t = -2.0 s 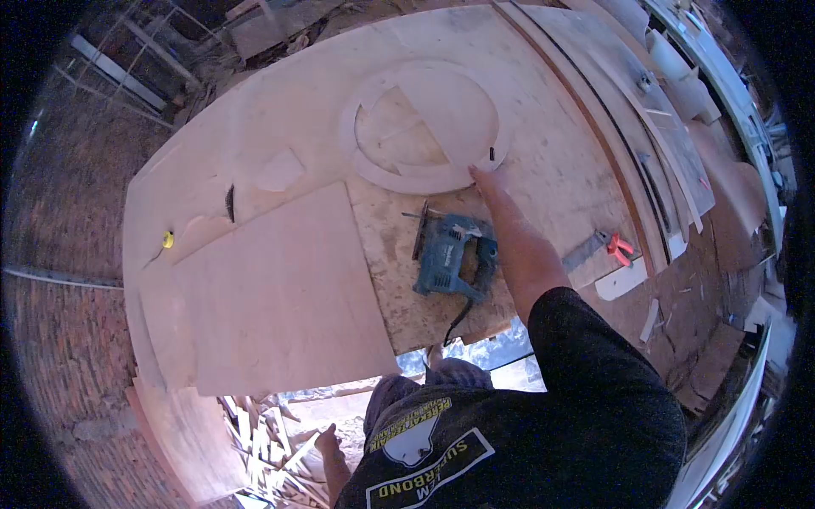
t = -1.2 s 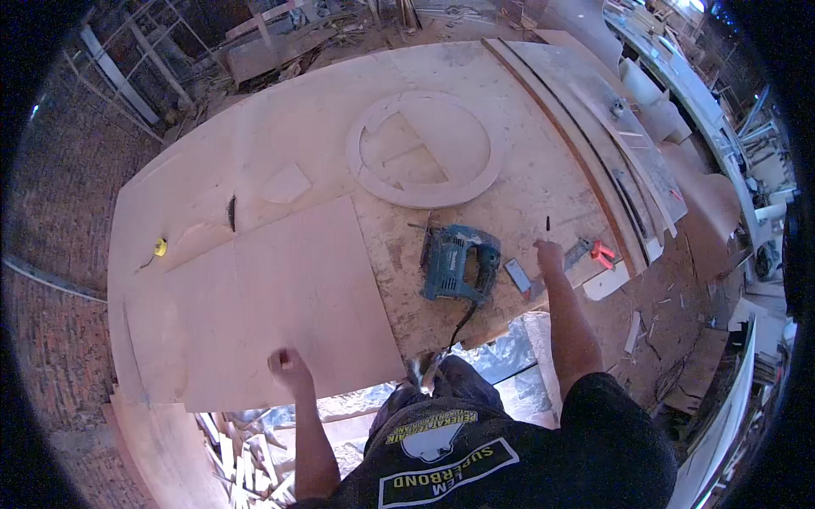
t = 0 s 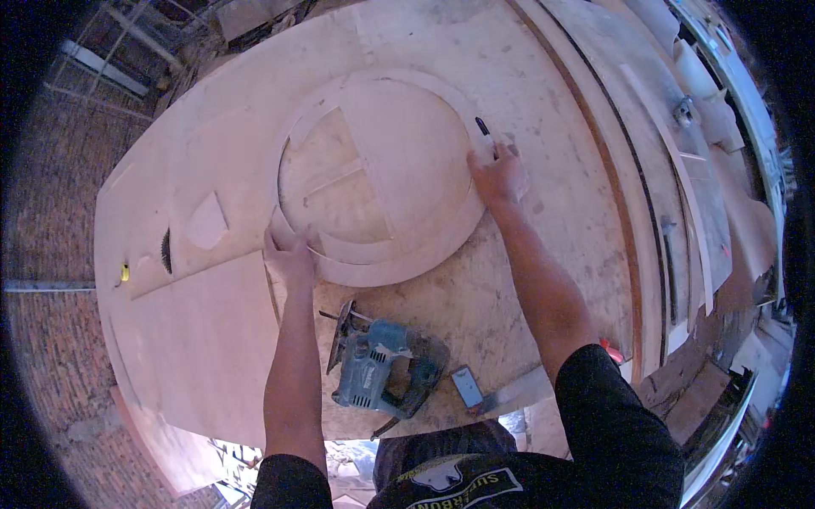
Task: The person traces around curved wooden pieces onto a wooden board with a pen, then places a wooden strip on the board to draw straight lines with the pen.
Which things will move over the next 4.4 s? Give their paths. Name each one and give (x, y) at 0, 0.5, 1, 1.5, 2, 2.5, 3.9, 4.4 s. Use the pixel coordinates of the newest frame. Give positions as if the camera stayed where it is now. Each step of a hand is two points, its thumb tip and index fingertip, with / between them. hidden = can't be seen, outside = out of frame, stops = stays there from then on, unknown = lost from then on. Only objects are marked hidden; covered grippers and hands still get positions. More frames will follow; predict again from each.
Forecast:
pen with black cap: (485, 131) (485, 132) (482, 127) (482, 126) (478, 130) (479, 130) (391, 274) (420, 282)
plywood ring: (379, 177) (379, 176) (373, 171) (374, 168) (373, 174) (375, 173) (375, 172) (368, 165)
left hand: (303, 234)/(266, 228) (297, 235)/(263, 231) (295, 229)/(263, 225) (294, 224)/(262, 222) (297, 230)/(266, 227) (296, 226)/(262, 222) (359, 252)/(337, 229) (246, 400)/(238, 403)
right hand: (471, 155)/(495, 148) (473, 155)/(494, 148) (469, 151)/(489, 146) (468, 146)/(490, 143) (465, 148)/(489, 142) (465, 147)/(492, 137) (412, 279)/(405, 260) (430, 288)/(429, 261)

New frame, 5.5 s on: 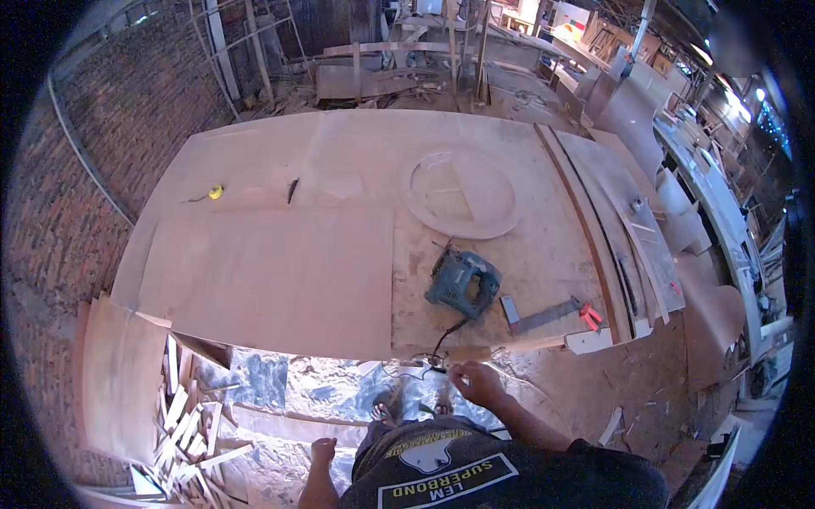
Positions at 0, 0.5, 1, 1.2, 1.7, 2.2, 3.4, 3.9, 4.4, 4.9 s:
pen with black cap: (439, 370) (500, 361) (481, 364) (455, 367) (365, 386) (304, 362) (338, 439) (323, 485) outside hidden
left hand: (337, 438)/(332, 440) (391, 452)/(393, 465) (392, 455)/(395, 471) (379, 464)/(386, 478) (311, 472)/(319, 481) (262, 452)/(267, 459) (194, 282)/(193, 281) (240, 329)/(238, 328) (304, 407)/(300, 401) (423, 423)/(404, 432)
right hand: (453, 378)/(454, 374) (512, 366)/(511, 363) (491, 369)/(491, 364) (469, 372)/(469, 367) (375, 393)/(377, 387) (314, 368)/(315, 363) (327, 440)/(333, 449) (310, 485)/(313, 493) outside outside

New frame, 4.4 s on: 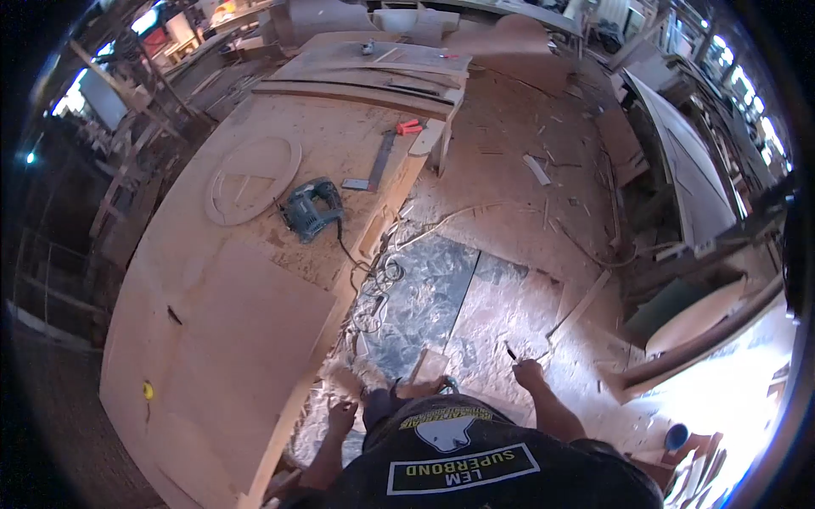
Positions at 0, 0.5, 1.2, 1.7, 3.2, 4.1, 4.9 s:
pen with black cap: (512, 354) hidden hidden hidden (221, 225) (301, 412) (315, 436)
long flat wooden strip: (401, 66) (401, 66) (401, 66) (401, 66) (194, 223) (242, 398) (258, 418)
left hand: (356, 403)/(351, 405) (411, 299)/(415, 324) (426, 234)/(434, 256) (469, 214)/(484, 229) (434, 441)/(440, 438) (176, 440)/(168, 439) (213, 371)/(192, 367)
right hand: (510, 368)/(518, 370) (524, 325)/(530, 331) (507, 114)/(514, 120) (430, 79)/(437, 76) (227, 246)/(231, 242) (302, 422)/(309, 414) (305, 429)/(306, 424)

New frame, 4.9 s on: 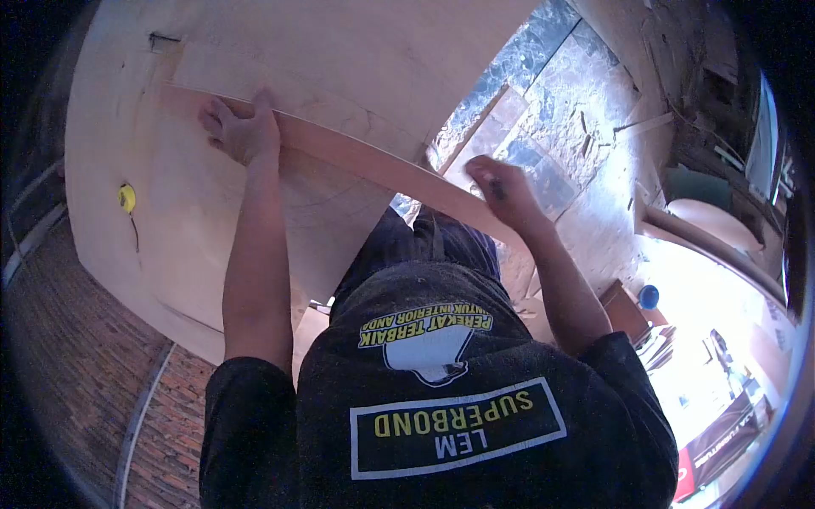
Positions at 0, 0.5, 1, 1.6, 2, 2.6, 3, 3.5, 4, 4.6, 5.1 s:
pen with black cap: (495, 187) (450, 197) (445, 197) (449, 204) (448, 204) (445, 200) (443, 202) (444, 200) (446, 191) (449, 199) (474, 187)
long flat wooden strip: (363, 160) (373, 162) (259, 158) (238, 140) (249, 133) (335, 135) (350, 140) (352, 141) (269, 123) (269, 124) (277, 123)
left hand: (262, 89)/(208, 102) (258, 92)/(208, 104) (261, 108)/(204, 115) (273, 96)/(213, 99) stops
right hand: (476, 175)/(473, 165) (427, 182)/(429, 165) (429, 189)/(428, 176) (427, 188)/(426, 173) (425, 188)/(425, 173) (427, 187)/(427, 169) (425, 187)/(425, 168) (426, 186)/(425, 171) (429, 183)/(429, 169) (427, 183)/(427, 170) (451, 164)/(450, 143)

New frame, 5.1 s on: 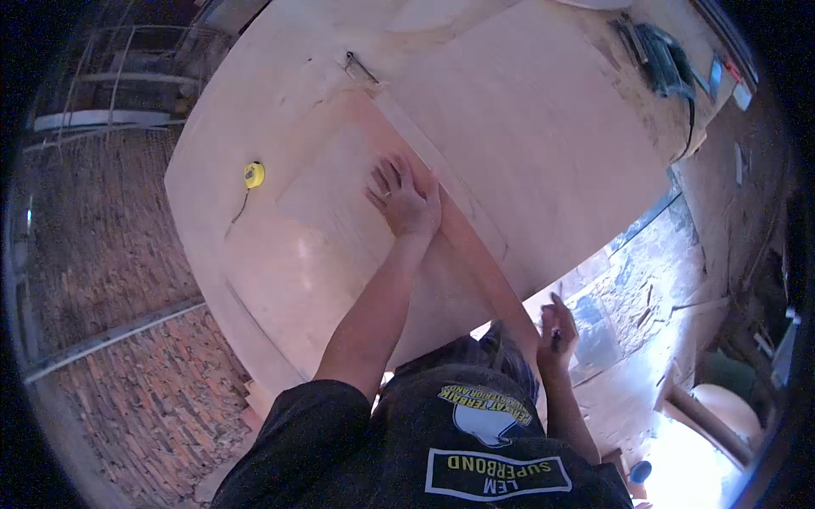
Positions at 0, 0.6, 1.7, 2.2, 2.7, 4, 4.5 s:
pen with black cap: (556, 335) (417, 113) (404, 114) (410, 113) (558, 238) (548, 320) (555, 341)
long flat wooden strip: (458, 229) (442, 215) (450, 224) (453, 227) (471, 249) hidden (480, 263)
right hand: (549, 311)/(554, 295) (404, 115)/(408, 109) (396, 118)/(397, 110) (400, 117)/(401, 110) (544, 233)/(543, 233) (540, 316)/(541, 310) (539, 341)/(547, 325)

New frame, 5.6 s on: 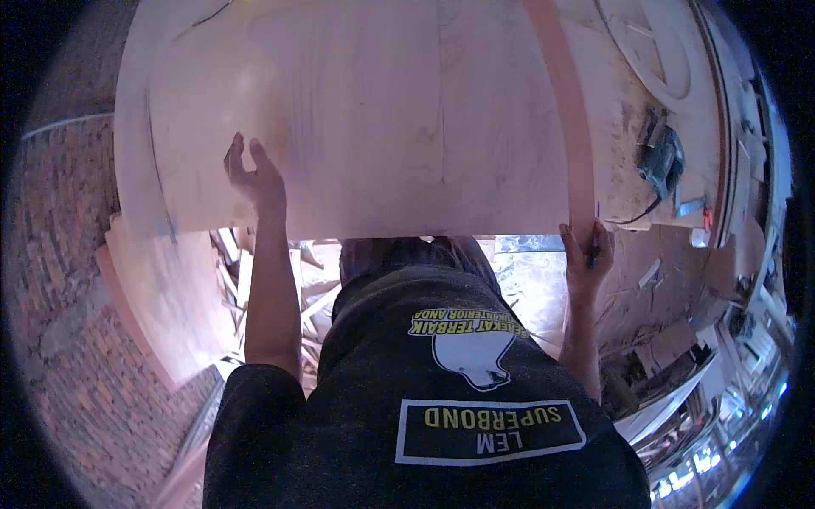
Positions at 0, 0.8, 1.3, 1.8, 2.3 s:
pen with black cap: (593, 242) (551, 158) (555, 150) (598, 157) (621, 155)
long flat wooden strip: (570, 115) (440, 153) (479, 143) (531, 152) (532, 156)
left hand: (255, 140)/(239, 133) (280, 183)/(260, 179) (333, 145)/(300, 143) (535, 160)/(530, 152) (583, 194)/(583, 186)
right hand: (565, 229)/(589, 220) (534, 186)/(538, 153) (554, 167)/(548, 140) (594, 173)/(586, 164) (609, 178)/(601, 167)

